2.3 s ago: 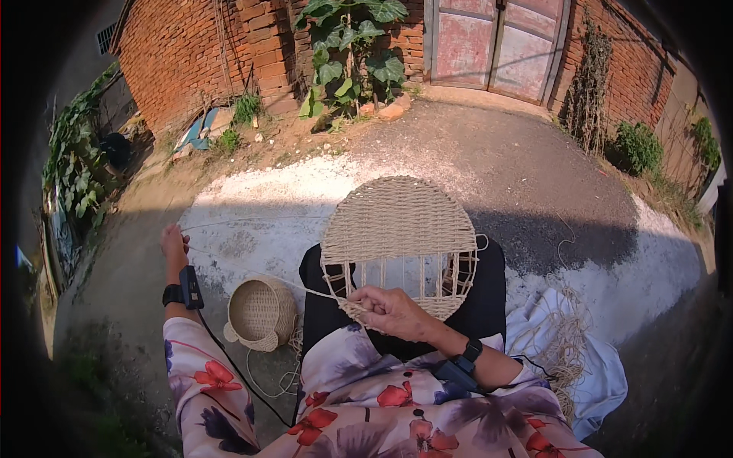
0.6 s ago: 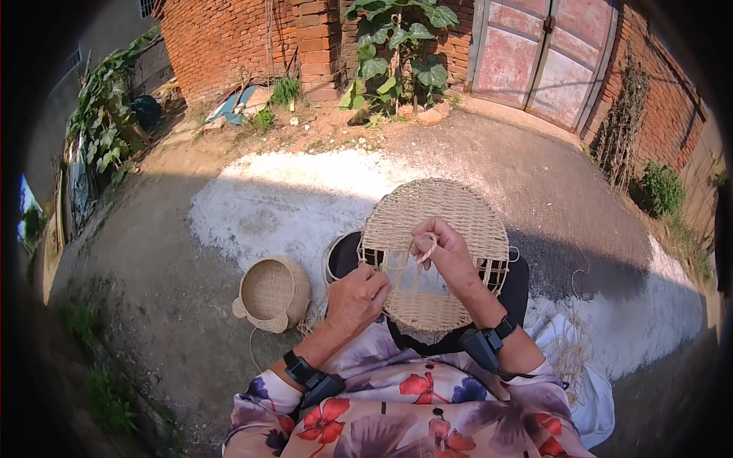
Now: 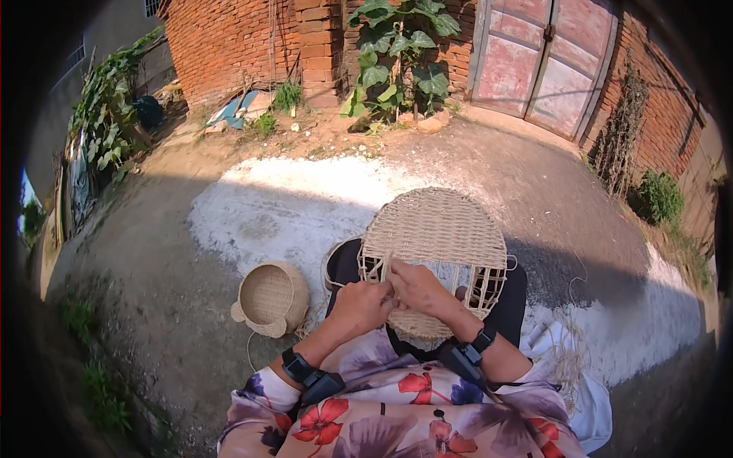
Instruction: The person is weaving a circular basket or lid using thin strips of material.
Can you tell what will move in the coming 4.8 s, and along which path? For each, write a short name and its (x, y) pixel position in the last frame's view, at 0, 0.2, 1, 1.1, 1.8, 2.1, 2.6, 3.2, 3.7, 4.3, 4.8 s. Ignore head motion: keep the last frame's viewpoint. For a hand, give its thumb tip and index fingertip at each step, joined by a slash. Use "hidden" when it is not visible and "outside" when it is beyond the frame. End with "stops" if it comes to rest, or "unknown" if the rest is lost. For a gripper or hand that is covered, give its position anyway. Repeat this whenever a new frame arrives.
long beige weaving cord: (386, 273) (393, 290) (424, 255) (424, 254) (437, 284) (460, 300) (457, 274) (461, 294) (487, 290) (487, 292) (481, 304)
left hand: (393, 302)/(385, 297) (398, 311)/(388, 296) (425, 302)/(419, 300) (425, 301)/(418, 299) (423, 305)/(421, 302) (428, 304)/(427, 301) (451, 301)/(443, 300) (450, 311)/(449, 306) (462, 298)/(462, 288) (474, 303)/(471, 301) (470, 305)/(470, 306)
right hand: (391, 276)/(390, 272) (399, 286)/(400, 273) (446, 265)/(441, 270) (436, 263)/(431, 267) (463, 298)/(470, 282) (499, 291)/(495, 296) (461, 271)/(459, 270) (469, 295)/(474, 289) (504, 296)/(504, 300) (493, 300)/(496, 293) (494, 318)/(495, 305)

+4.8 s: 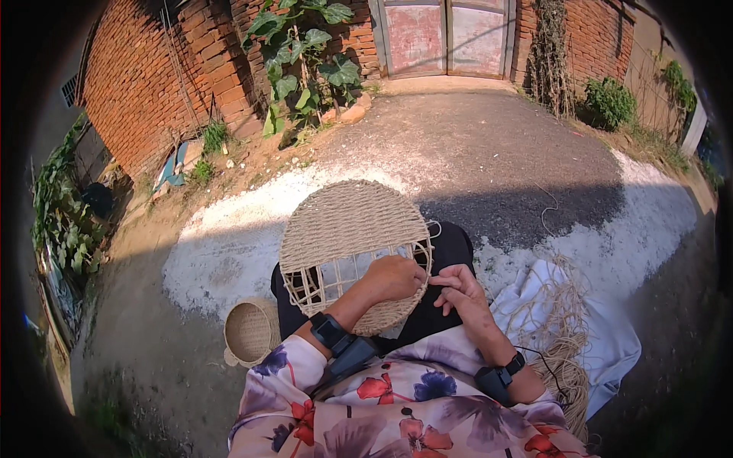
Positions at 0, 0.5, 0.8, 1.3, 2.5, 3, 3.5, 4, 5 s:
long beige weaving cord: (427, 278) (424, 279) (356, 281) (293, 307) (419, 271) (449, 268) (437, 270) (425, 271) (422, 274)
left hand: (417, 283)/(419, 284) (388, 286)/(393, 280) (293, 310)/(291, 304) (161, 337)/(160, 336) (300, 317)/(308, 298) (304, 312)/(310, 298) (302, 313)/(307, 298) (296, 303)/(294, 287) (398, 307)/(394, 277)
right hand: (444, 289)/(442, 275) (450, 282)/(454, 273) (439, 283)/(444, 282) (439, 281)/(445, 283) (461, 264)/(469, 255) (529, 264)/(533, 262) (467, 271)/(471, 266) (453, 274)/(452, 260) (433, 282)/(438, 281)

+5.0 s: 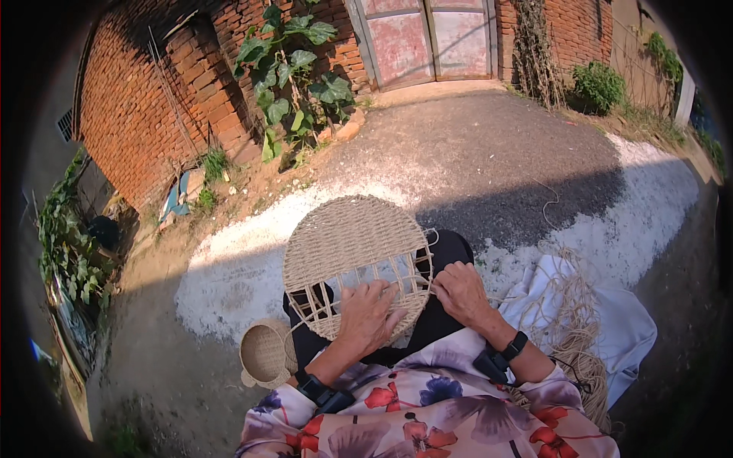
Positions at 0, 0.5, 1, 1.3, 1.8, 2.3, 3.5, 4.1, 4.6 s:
long beige weaving cord: (423, 282) (432, 288) (430, 281) (456, 271) (436, 280) (441, 278) (439, 287) (446, 264) (433, 252)
left hand: (403, 316)/(396, 287) (399, 304)/(392, 296) (290, 300)/(278, 286) (296, 302)/(285, 285) (296, 304)/(292, 290) (301, 302)/(296, 287) (413, 302)/(416, 293) (419, 294)/(424, 286) (414, 288)/(423, 274)
right hand: (435, 289)/(440, 287) (462, 289)/(465, 284) (451, 282)/(450, 272) (530, 248)/(536, 250) (472, 273)/(482, 271) (476, 269)/(472, 253) (456, 292)/(458, 287) (443, 290)/(444, 282) (429, 301)/(423, 261)

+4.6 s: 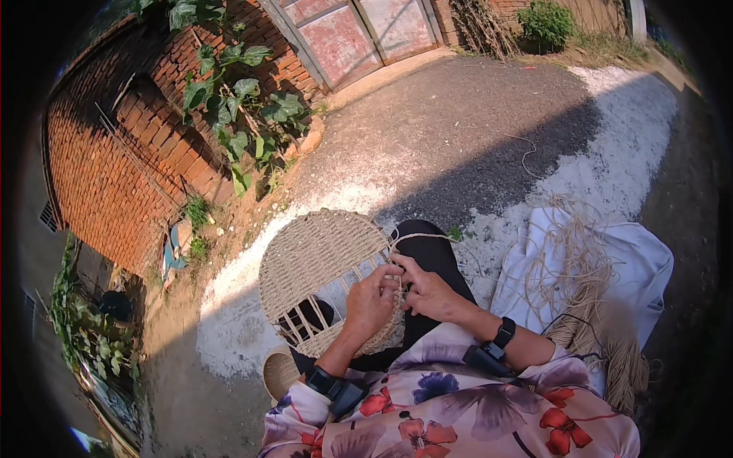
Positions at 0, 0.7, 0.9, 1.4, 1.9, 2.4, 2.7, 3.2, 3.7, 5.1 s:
long beige weaving cord: (401, 246) (432, 274) (463, 259) (422, 244) (459, 285) (428, 269) (447, 260) (405, 275) (393, 265) (363, 290)
left hand: (391, 287)/(396, 272) (405, 288)/(404, 280) (406, 284)/(405, 280) (394, 280)/(388, 280) (383, 280)/(377, 281) (380, 282)/(373, 285) (377, 284)/(371, 286) (375, 286)/(367, 289) (362, 291)/(357, 291) (342, 313)/(348, 309)
right hand: (409, 296)/(394, 258) (462, 274)/(471, 270) (563, 225)/(570, 229) (414, 281)/(418, 275) (550, 218)/(551, 211) (465, 266)/(474, 264) (599, 227)/(603, 229) (424, 278)/(431, 272) (441, 282)/(441, 276) (398, 304)/(394, 280)

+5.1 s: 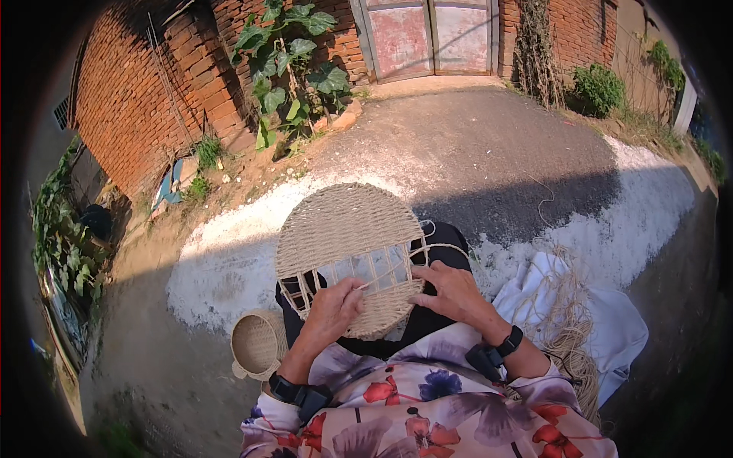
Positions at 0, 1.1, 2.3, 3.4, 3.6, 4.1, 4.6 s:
long beige weaving cord: (386, 274) (401, 264) (328, 269) (327, 284) (322, 287) (310, 287) (318, 278)
left hand: (358, 290)/(364, 288) (389, 274)/(385, 266) (311, 255)/(318, 256) (296, 295)/(289, 286) (294, 303)/(285, 297) (288, 292)/(283, 290) (308, 273)/(311, 270)
right hand: (414, 297)/(416, 272) (391, 306)/(392, 290) (358, 304)/(342, 283) (364, 314)/(351, 291) (368, 315)/(355, 294) (372, 313)/(360, 294) (371, 312)/(361, 293)

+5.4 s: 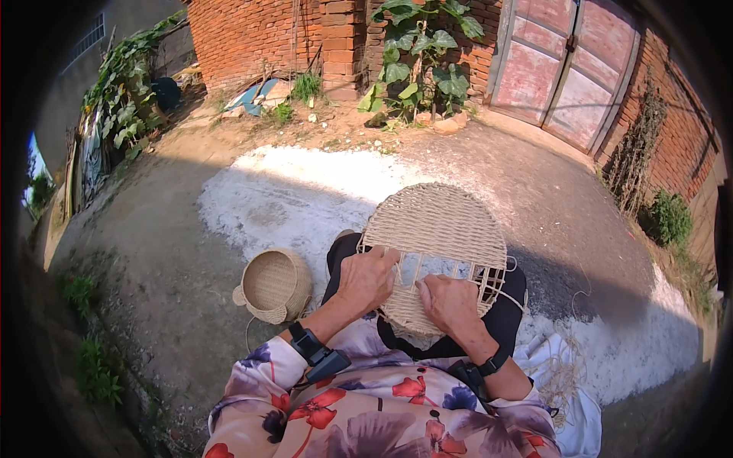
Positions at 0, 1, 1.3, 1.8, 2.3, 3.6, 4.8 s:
long beige weaving cord: (408, 286) (369, 268) (365, 269) (359, 266) (340, 256) (332, 270) (367, 272)
left hand: (388, 270)/(391, 262) (339, 269)/(333, 255) (350, 278)/(344, 273) (342, 266)/(332, 264) (300, 261)/(292, 258) (219, 255)/(215, 254) (328, 271)/(327, 272)
right hand: (418, 286)/(429, 291) (424, 297)/(426, 288) (429, 299)/(429, 291) (429, 299)/(430, 294) (429, 298)/(430, 294) (430, 297)/(430, 293) (437, 299)/(436, 296)

